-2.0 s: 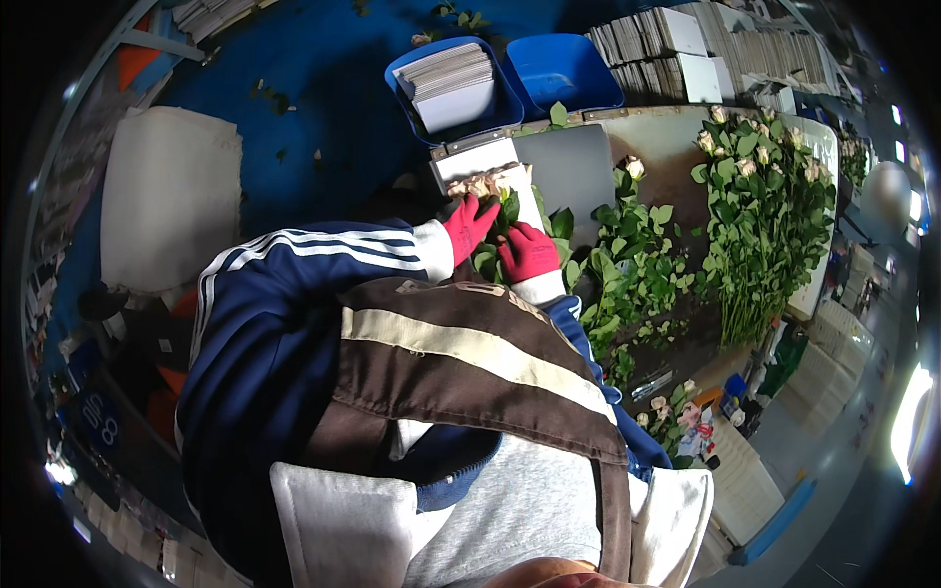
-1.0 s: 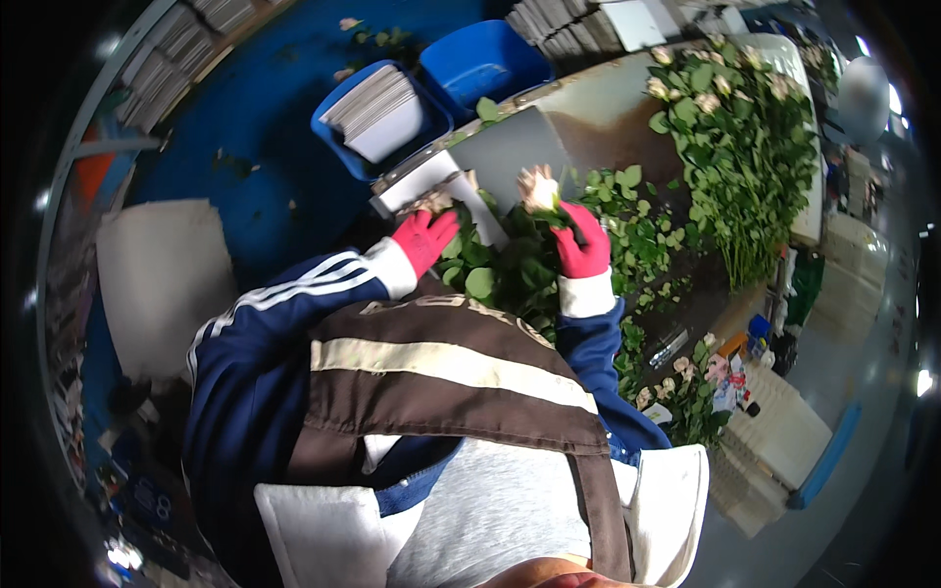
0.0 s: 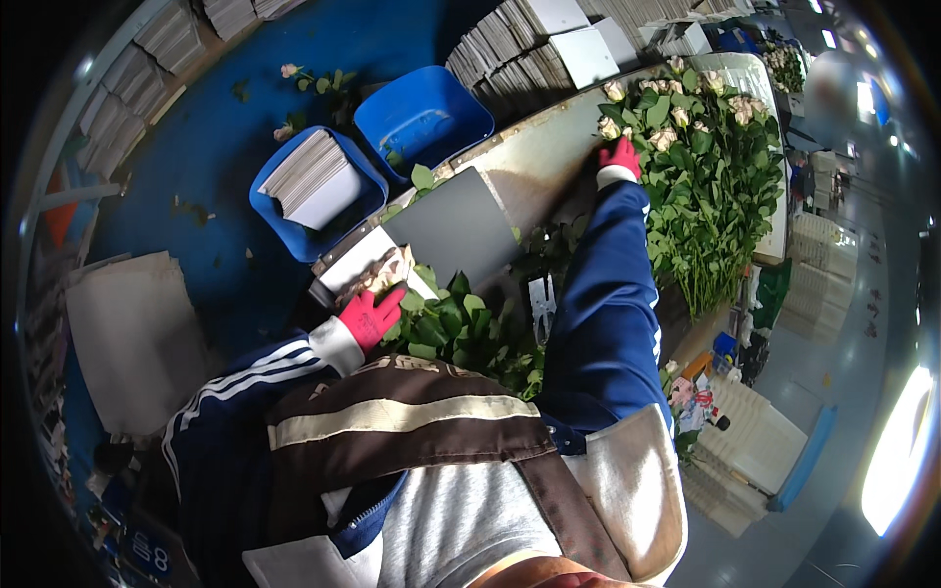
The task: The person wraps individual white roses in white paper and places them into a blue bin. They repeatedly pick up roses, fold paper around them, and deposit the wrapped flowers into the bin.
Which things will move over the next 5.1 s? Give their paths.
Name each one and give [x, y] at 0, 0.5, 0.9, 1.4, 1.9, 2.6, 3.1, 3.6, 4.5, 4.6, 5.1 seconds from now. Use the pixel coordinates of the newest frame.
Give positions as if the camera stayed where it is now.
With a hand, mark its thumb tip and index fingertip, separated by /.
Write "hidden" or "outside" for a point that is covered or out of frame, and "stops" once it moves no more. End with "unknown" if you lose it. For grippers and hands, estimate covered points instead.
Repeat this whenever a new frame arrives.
bunch of white roses: [448, 320] [448, 320] [448, 320] [448, 320] [448, 320] [448, 320] [448, 320] [448, 320] [448, 320] [448, 320] [425, 351]
single white rose: [609, 129] [583, 263] [404, 264] [395, 260] hidden hidden hidden hidden hidden hidden hidden
black corrugated wrapper: [448, 232] [448, 232] [448, 232] [448, 232] [448, 232] [448, 232] [448, 232] [441, 234] [401, 261] [406, 254] [380, 280]
white paper card: [326, 198] [326, 198] [326, 198] [326, 198] [311, 202] [404, 362] [426, 376] [388, 277] [407, 259] [407, 259] hidden
left hand: [374, 327]/[395, 306] [368, 330]/[393, 294] [384, 343]/[409, 292] [419, 342]/[432, 289] [415, 336]/[429, 294] [406, 302]/[430, 287] [409, 301]/[431, 285] [391, 325]/[406, 313] [389, 346]/[394, 300] [388, 347]/[398, 299] [360, 336]/[366, 315]
right hand: [598, 149]/[624, 133] [591, 260]/[596, 231] [434, 275]/[436, 249] [441, 278]/[426, 257] [316, 186]/[298, 180] [409, 362]/[406, 339] [422, 356]/[418, 337] [393, 285]/[406, 232] [434, 237]/[451, 207] [479, 215]/[513, 198] [377, 314]/[383, 303]

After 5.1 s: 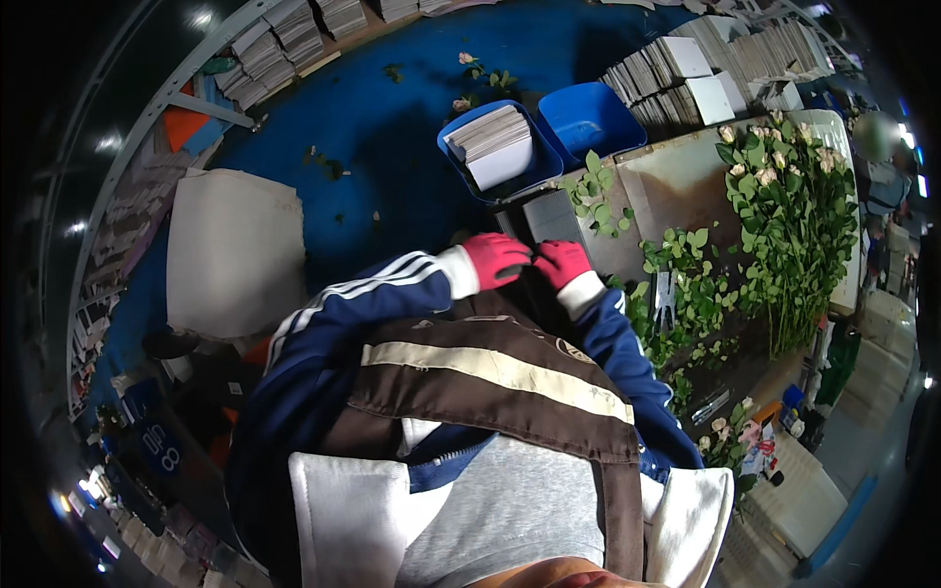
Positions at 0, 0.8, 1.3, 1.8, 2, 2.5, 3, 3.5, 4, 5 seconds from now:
bunch of white roses: [566, 309] [600, 319] [559, 289] [572, 288] [568, 287] [580, 314] [612, 327] [608, 343] [605, 370] [633, 358]
black corrugated wrapper: [544, 235] [557, 228] [556, 238] [576, 250] [576, 258] [563, 272] [548, 260] [551, 257] [562, 276] [545, 263]
metal plier stapler: [665, 298] [667, 271] [571, 228] [537, 170] [539, 204] [559, 212] [543, 327] [609, 321] [596, 300] [603, 312]
left hand: [514, 277]/[526, 260] [531, 258]/[545, 261] [540, 269]/[546, 265] [533, 277]/[548, 271] [534, 280]/[547, 276] [520, 271]/[546, 275] [532, 279]/[555, 276] [577, 293]/[596, 285] [591, 292]/[604, 280] [541, 288]/[575, 301]
right hand: [534, 263]/[540, 257] [651, 273]/[671, 272] [575, 257]/[595, 214] [562, 160]/[523, 147] [557, 186]/[519, 178] [584, 242]/[581, 193] [537, 350]/[555, 343] [620, 353]/[638, 318] [613, 332]/[625, 301] [604, 329]/[595, 314]

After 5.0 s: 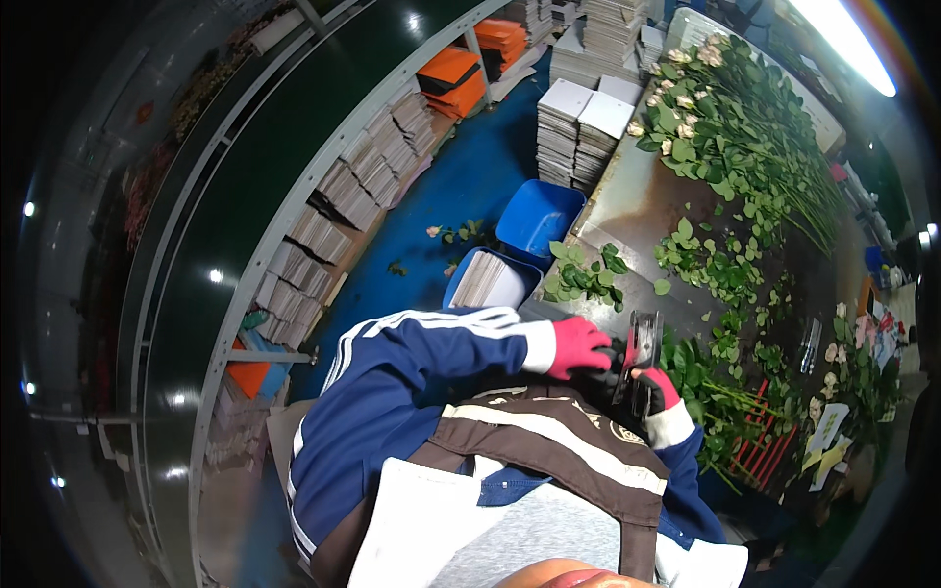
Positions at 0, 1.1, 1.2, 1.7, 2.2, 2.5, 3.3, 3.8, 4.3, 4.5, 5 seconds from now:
bunch of white roses: [679, 375] [642, 382] [644, 380] [616, 378] [658, 431] [684, 458] [799, 514] [794, 459] [796, 467] [797, 471] [813, 479]
black corrugated wrapper: [573, 353] [558, 339] [561, 340] [545, 334] hidden hidden hidden [758, 433] [772, 438] [767, 448] [789, 459]
metal plier stapler: [640, 357] [626, 337] [629, 336] [657, 307] [652, 307] [652, 307] hidden hidden hidden hidden hidden
stem cutter lever: hidden hidden hidden hidden hidden hidden [879, 475] [879, 475] [887, 449] [874, 503] [783, 525]
left hand: [574, 374]/[606, 366] [603, 329]/[607, 314] [606, 332]/[615, 314] [600, 316]/[606, 310] [696, 414]/[722, 397] [672, 464]/[707, 442] [819, 512]/[824, 504] [819, 479]/[819, 474] [825, 484]/[822, 482] [817, 483]/[817, 479] [818, 496]/[824, 486]
right hand: [638, 371]/[626, 365] [658, 351]/[653, 319] [661, 344]/[651, 313] [667, 360]/[677, 334] [656, 485]/[644, 486] [698, 454]/[698, 446] [757, 540]/[754, 534] [825, 524]/[827, 516] unknown

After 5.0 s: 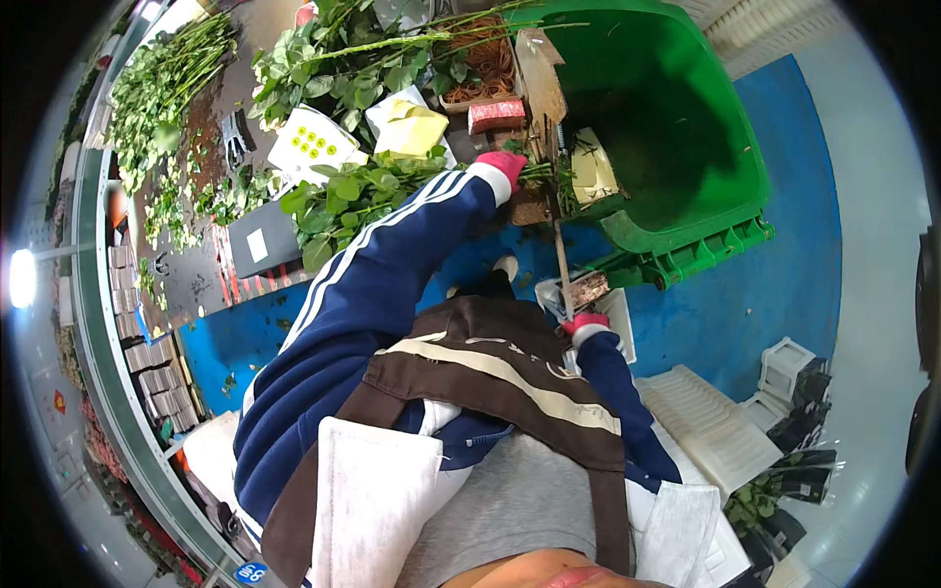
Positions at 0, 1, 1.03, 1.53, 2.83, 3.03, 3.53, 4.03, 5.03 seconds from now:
bunch of white roses: [360, 203] [210, 222] [209, 220] [248, 168] [329, 215] [360, 223] [303, 239] [303, 239] [316, 231]
black corrugated wrapper: [265, 240] hidden hidden hidden [244, 258] [242, 264] [242, 259] [242, 259] [254, 260]
stem cutter lever: [562, 257] outside stops
sheet of green stickers: [313, 146] [313, 146] [313, 146] [313, 146] [313, 146] [300, 154] [299, 163] [269, 154] [293, 155]
round green sticker: hidden hidden hidden hidden hidden hidden hidden [277, 164] [241, 250]
left hand: [515, 186]/[521, 165] [282, 275]/[253, 230] [291, 260]/[266, 210] [386, 138]/[384, 90] [495, 167]/[473, 111] [356, 132]/[322, 125] [292, 167]/[300, 161] [270, 172]/[279, 162] [288, 299]/[299, 292]
right hand: [562, 322]/[579, 324] [467, 85]/[476, 72] [466, 87]/[475, 75] [462, 95]/[470, 77] [514, 222]/[511, 217] [489, 191]/[485, 186] [294, 164]/[296, 148] [265, 168]/[268, 152] [258, 245]/[254, 230]

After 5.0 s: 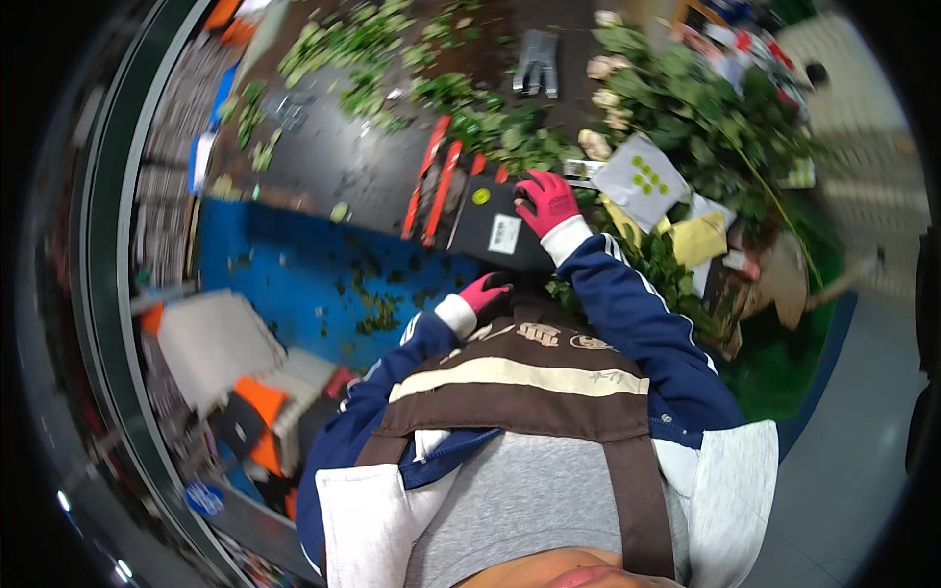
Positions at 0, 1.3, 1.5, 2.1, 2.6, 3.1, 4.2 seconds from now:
bunch of white roses: [603, 257] [353, 550] [333, 564] [253, 544] outside [372, 492] [618, 483]
black corrugated wrapper: [500, 223] [349, 549] [273, 541] [155, 520] outside [370, 493] [587, 512]
clear plastic sleeve: hidden [369, 574] [363, 564] [368, 533] [374, 529] [379, 522] [602, 500]
left hand: [507, 287]/[512, 281] [389, 535]/[376, 550] [356, 531]/[346, 547] [372, 529]/[367, 531] [362, 510]/[356, 510] [392, 506]/[385, 523] [635, 454]/[659, 438]
right hand: [515, 211]/[518, 191] [350, 573]/[332, 574] [248, 555]/[233, 545] [147, 515]/[139, 508] outside [364, 500]/[357, 504] [572, 526]/[577, 531]

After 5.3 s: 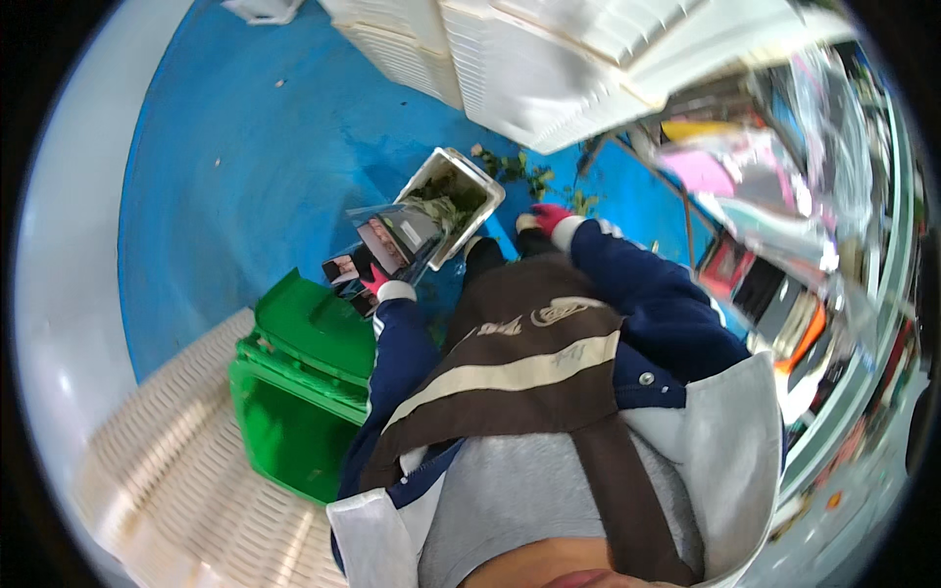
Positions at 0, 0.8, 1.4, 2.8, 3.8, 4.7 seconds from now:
black corrugated wrapper: [796, 317] [796, 317] [796, 317] [741, 475] [654, 517] [675, 515]
left hand: [390, 272]/[371, 262] [490, 238]/[484, 217] [723, 352]/[726, 346] [740, 472]/[736, 474] [699, 497]/[696, 498] [700, 498]/[693, 503]
right hand: [538, 223]/[537, 211] [601, 400]/[601, 396] [675, 393]/[674, 388] [721, 491]/[725, 494] [693, 514]/[694, 516] [697, 524]/[700, 524]

